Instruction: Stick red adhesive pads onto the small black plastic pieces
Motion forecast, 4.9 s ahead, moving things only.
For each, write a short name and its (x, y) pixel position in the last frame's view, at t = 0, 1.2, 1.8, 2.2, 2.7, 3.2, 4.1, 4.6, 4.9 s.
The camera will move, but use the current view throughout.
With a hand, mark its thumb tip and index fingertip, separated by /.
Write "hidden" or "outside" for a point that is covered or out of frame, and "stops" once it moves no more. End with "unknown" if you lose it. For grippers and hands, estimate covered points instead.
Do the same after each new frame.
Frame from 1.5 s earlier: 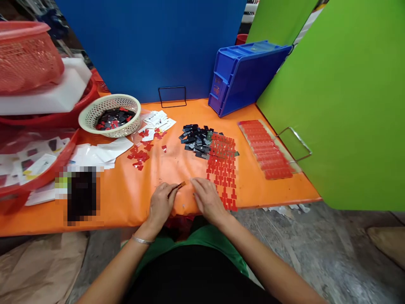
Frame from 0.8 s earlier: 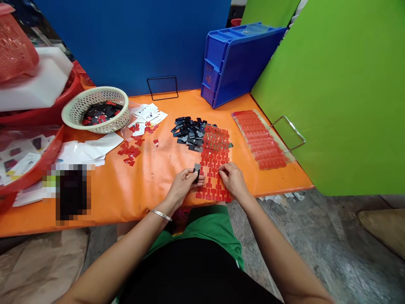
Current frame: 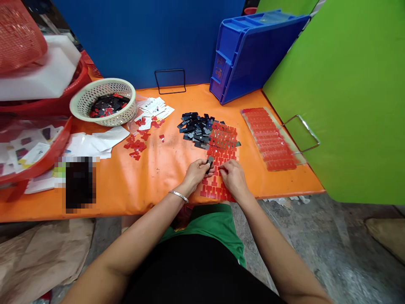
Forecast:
small black plastic piece: (209, 164) (201, 179) (202, 178) (201, 179) (200, 178) (202, 179) (202, 179) (128, 109) hidden
red adhesive pad: hidden (203, 180) (203, 180) (205, 178) (203, 179) (204, 177) (159, 134) (130, 107) hidden
left hand: (211, 164)/(211, 164) (204, 186)/(207, 178) (203, 186)/(207, 178) (204, 186)/(207, 178) (203, 181)/(206, 178) (206, 181)/(206, 178) (206, 181)/(208, 178) (134, 117)/(135, 109) unknown
right hand: (223, 169)/(219, 170) (205, 180)/(209, 178) (204, 179)/(208, 178) (204, 179)/(208, 177) (207, 178)/(207, 178) (207, 174)/(208, 176) (203, 175)/(206, 176) (209, 170)/(205, 173) (208, 170)/(205, 174)

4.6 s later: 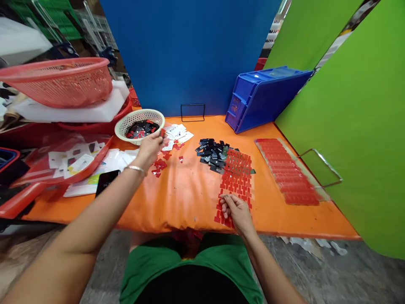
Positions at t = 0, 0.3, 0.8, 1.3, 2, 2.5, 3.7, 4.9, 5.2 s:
small black plastic piece: hidden hidden hidden (193, 182) (188, 192) (206, 191) (233, 190) (221, 203) (221, 203)
red adhesive pad: hidden hidden hidden hidden hidden hidden (256, 197) (223, 205) (225, 203)
right hand: (225, 194)/(221, 197) (224, 194)/(220, 198) (224, 194)/(220, 198) (211, 195)/(208, 190) (202, 198)/(192, 188) (249, 198)/(247, 199) (255, 197)/(259, 198) (223, 204)/(229, 204) (223, 204)/(228, 203)

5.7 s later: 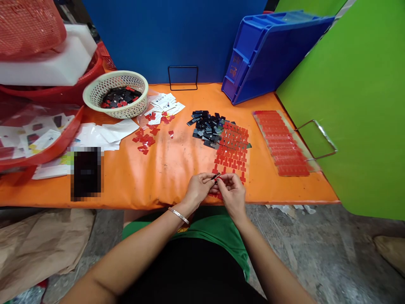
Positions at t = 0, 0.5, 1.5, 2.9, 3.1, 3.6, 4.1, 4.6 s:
small black plastic piece: hidden hidden hidden hidden (186, 126) (175, 175) (185, 187) (205, 184)
right hand: (219, 180)/(221, 179) (222, 175)/(222, 177) (224, 171)/(221, 181) (230, 170)/(221, 177) (228, 171)/(221, 178) (209, 199)/(204, 200) (244, 184)/(243, 184) (222, 188)/(220, 190)

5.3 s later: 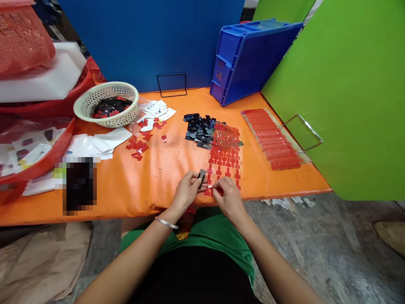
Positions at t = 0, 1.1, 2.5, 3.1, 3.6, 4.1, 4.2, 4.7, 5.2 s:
small black plastic piece: (201, 178) (202, 177) (204, 178) (203, 178) (130, 117) hidden hidden hidden hidden
small black plastic piece: hidden hidden hidden hidden hidden hidden hidden (187, 137) (183, 183)
red adhesive pad: (209, 187) (205, 177) (206, 176) (205, 176) (133, 115) hidden hidden hidden hidden
left hand: (204, 177)/(202, 178) (205, 184)/(205, 178) (204, 180)/(206, 179) (207, 180)/(208, 179) (132, 122)/(133, 115) (136, 107)/(135, 108) (164, 121)/(161, 122) (190, 137)/(185, 138) (179, 182)/(176, 184)
right hand: (216, 188)/(214, 191) (205, 177)/(209, 177) (208, 173)/(209, 175) (206, 173)/(207, 177) (209, 171)/(206, 177) (209, 171)/(206, 178) (209, 171)/(206, 178) (210, 171)/(206, 178) (190, 181)/(193, 181)

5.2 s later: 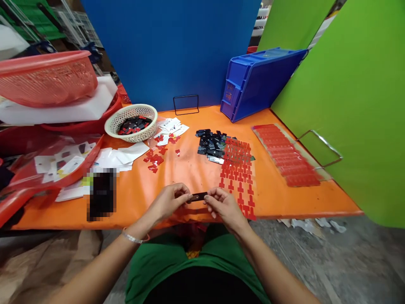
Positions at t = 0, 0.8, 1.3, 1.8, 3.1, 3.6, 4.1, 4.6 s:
small black plastic piece: (197, 197) (191, 194) (191, 192) (215, 199) (226, 196) stops
left hand: (194, 195)/(190, 197) (193, 195)/(194, 195) (193, 192)/(193, 191) (218, 203)/(216, 201) (228, 202)/(228, 196) (227, 202)/(229, 196) (229, 202)/(230, 196) (228, 199)/(229, 197)
right hand: (204, 195)/(207, 195) (205, 201)/(195, 188) (212, 199)/(207, 184) (240, 205)/(237, 207) (230, 198)/(237, 198) (227, 197)/(233, 196) stops

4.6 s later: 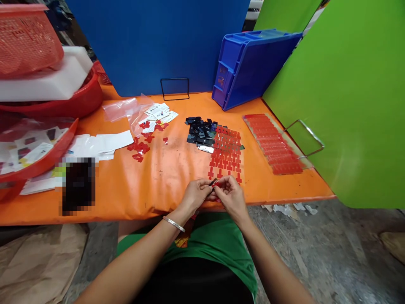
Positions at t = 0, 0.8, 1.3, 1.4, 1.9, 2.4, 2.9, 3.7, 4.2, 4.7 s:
sheet of red adhesive pads: (226, 157) (226, 157) (226, 157) (226, 157) (226, 157) (226, 157) (226, 157) (227, 165) stops
small black plastic piece: (213, 182) (213, 185) (213, 184) (212, 184) (212, 183) (208, 187) (140, 173) (125, 184) stops
red adhesive pad: (215, 184) (215, 183) (214, 183) (214, 182) (214, 180) (211, 186) (145, 169) (126, 181) stops
left hand: (216, 187)/(217, 186) (218, 186)/(218, 185) (216, 187)/(217, 184) (215, 186)/(217, 184) (217, 185)/(219, 182) (217, 191)/(217, 187) (148, 171)/(150, 174) (223, 195)/(226, 195) (227, 200)/(233, 196) (224, 203)/(233, 198)
right hand: (214, 185)/(219, 185) (217, 181)/(220, 182) (217, 180)/(219, 182) (216, 180)/(218, 181) (218, 178)/(219, 177) (212, 179)/(214, 184) (219, 180)/(218, 181) (243, 186)/(241, 188) (239, 196)/(238, 199) (238, 195)/(240, 199)

